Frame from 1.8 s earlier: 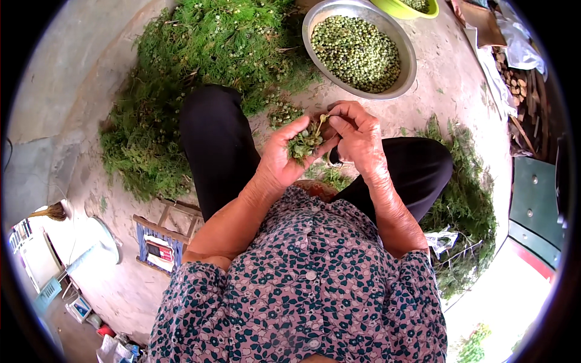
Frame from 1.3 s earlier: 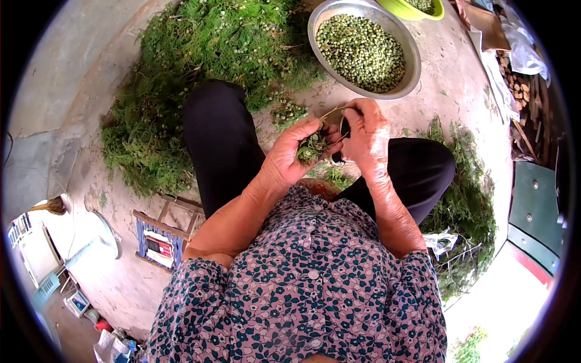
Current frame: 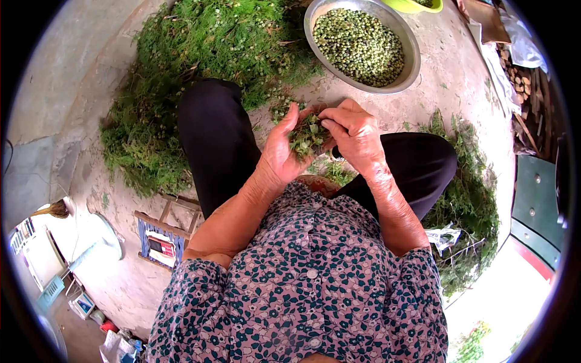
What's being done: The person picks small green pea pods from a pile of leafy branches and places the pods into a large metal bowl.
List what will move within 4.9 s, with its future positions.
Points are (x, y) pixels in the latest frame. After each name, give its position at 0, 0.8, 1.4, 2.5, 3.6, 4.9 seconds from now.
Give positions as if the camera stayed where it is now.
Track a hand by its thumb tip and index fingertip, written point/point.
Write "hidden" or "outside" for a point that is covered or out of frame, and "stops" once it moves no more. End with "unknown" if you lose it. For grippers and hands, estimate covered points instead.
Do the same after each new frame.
handful of green sprigs with pods: (309, 136) (306, 134) (309, 134) (310, 137) (307, 141) (298, 128)
left hand: (290, 103)/(322, 108) (292, 104)/(324, 106) (293, 103)/(325, 104) (294, 105)/(327, 110) (315, 122)/(324, 114) (283, 100)/(307, 101)
right hand: (330, 123)/(325, 116) (328, 126)/(327, 119) (350, 114)/(345, 108) (335, 125)/(329, 114) (328, 128)/(324, 120) (321, 145)/(321, 143)

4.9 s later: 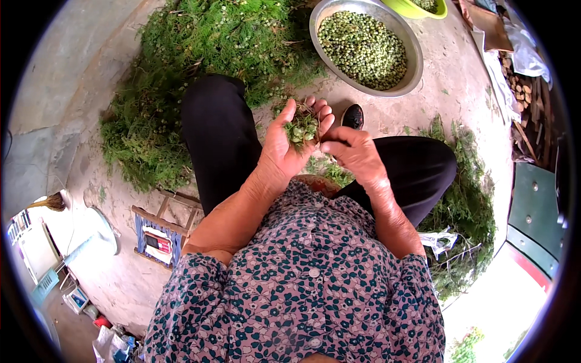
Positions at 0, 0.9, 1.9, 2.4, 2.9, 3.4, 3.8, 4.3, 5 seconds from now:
handful of green sprigs with pods: (301, 127) (310, 132) (311, 133) (313, 132) (309, 128) (309, 131) (306, 132) (303, 125) (306, 134)
left hand: (288, 99)/(312, 101) (299, 106)/(325, 105) (302, 106)/(330, 106) (301, 106)/(328, 105) (298, 102)/(325, 101) (299, 103)/(328, 102) (298, 107)/(320, 109) (289, 103)/(318, 100) (296, 100)/(321, 105)
right hand: (324, 146)/(324, 143) (336, 117)/(338, 109) (335, 132)/(332, 115) (343, 125)/(338, 122) (352, 121)/(348, 118) (328, 134)/(332, 120) (338, 127)/(337, 118) (433, 65)/(404, 60) (312, 124)/(311, 113)

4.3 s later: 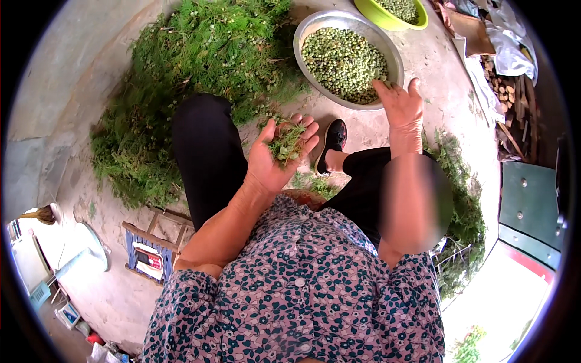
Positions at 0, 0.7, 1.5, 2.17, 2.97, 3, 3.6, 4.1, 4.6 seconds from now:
handful of green sprigs with pods: (286, 142) (290, 150) (293, 141) (297, 147) (296, 151) (296, 151) (299, 155) stops
left hand: (272, 121)/(300, 117) (279, 118)/(303, 122) (283, 119)/(306, 120) (302, 139)/(305, 131) (302, 136)/(304, 135) (303, 137)/(305, 137) (302, 146)/(309, 148) (308, 145)/(311, 147) (309, 146)/(312, 146)
right hand: (411, 76)/(384, 74) (294, 141)/(293, 131) (309, 142)/(310, 136) (321, 137)/(323, 135) (313, 139)/(317, 133) (312, 139)/(316, 133) (322, 139)/(315, 134) (331, 133)/(323, 131) (335, 132)/(330, 131)

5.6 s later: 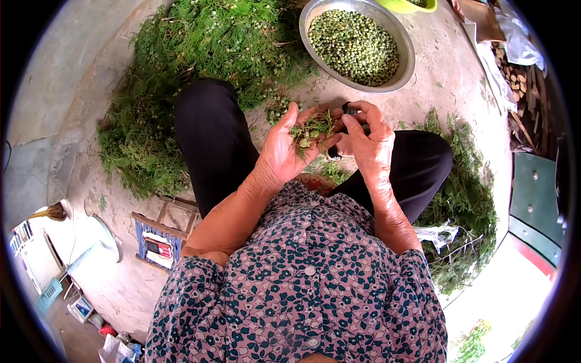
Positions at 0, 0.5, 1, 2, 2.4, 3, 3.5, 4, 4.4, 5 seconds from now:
handful of green sprigs with pods: (310, 132) (308, 129) (306, 126) (305, 118) (308, 120) hidden hidden hidden hidden hidden
few small green pods: hidden hidden hidden (326, 138) (370, 123) (372, 117) hidden hidden hidden hidden
left hand: (290, 101)/(328, 107) (288, 102)/(325, 105) (284, 101)/(322, 101) (278, 96)/(319, 93) (282, 95)/(322, 94) (340, 180)/(341, 157) (310, 118)/(302, 100) (259, 6)/(263, 9) (212, 9)/(219, 17) (197, 18)/(219, 21)
right hand: (343, 121)/(347, 112) (324, 134)/(324, 124) (322, 133)/(319, 128) (329, 141)/(325, 131) (385, 113)/(371, 109) (392, 105)/(375, 106) (422, 60)/(406, 57) (322, 78)/(319, 77) (292, 137)/(290, 134) (322, 163)/(317, 157)

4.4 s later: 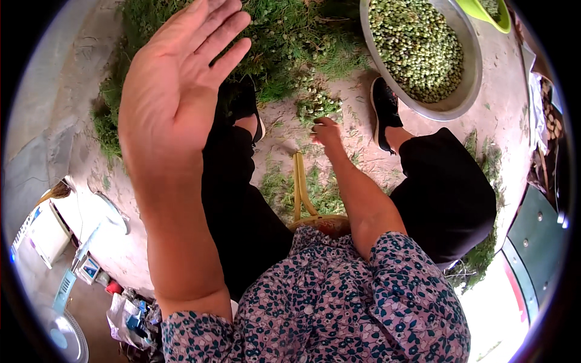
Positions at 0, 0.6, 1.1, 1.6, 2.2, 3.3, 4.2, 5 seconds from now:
cluster of green pods and leafy sprigs: (317, 105) (317, 105) (317, 105) (317, 105) (318, 96) (297, 67) (313, 59) outside
left hand: outside (162, 35)/(216, 20) (155, 33)/(216, 12) (175, 23)/(239, 9) outside (124, 94)/(192, 53) (192, 5)/(222, 1) outside
right hand: (314, 126)/(312, 120) (341, 155)/(337, 147) (314, 144)/(308, 139) (315, 143)/(309, 136) (312, 107)/(338, 97) (290, 107)/(292, 86) (319, 38)/(316, 42) unknown

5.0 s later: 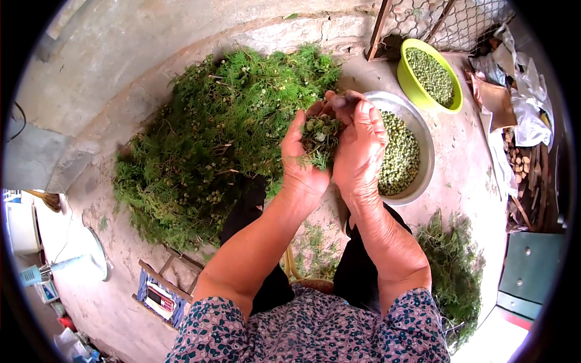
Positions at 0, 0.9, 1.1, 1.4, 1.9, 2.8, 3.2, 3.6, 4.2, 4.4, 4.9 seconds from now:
cluster of green pods and leafy sprigs: (320, 139) (315, 126) (314, 125) (314, 126) (319, 127) (324, 129) (328, 132) (315, 123) (311, 117) (314, 117) (302, 113)
left hand: (298, 110)/(321, 102) (296, 95)/(317, 92) (297, 92)/(317, 91) (292, 96)/(316, 94) (294, 102)/(317, 101) (299, 105)/(321, 102) (308, 108)/(326, 106) (292, 99)/(315, 97) (290, 98)/(310, 87) (289, 98)/(311, 87) (282, 95)/(305, 83)
right hand: (369, 102)/(349, 95) (315, 155)/(329, 106) (313, 147)/(322, 113) (330, 126)/(327, 113) (340, 108)/(333, 103) (341, 107)/(337, 99) (343, 104)/(340, 97) (366, 93)/(359, 85) (328, 126)/(329, 116) (340, 115)/(339, 107) (348, 168)/(339, 161)

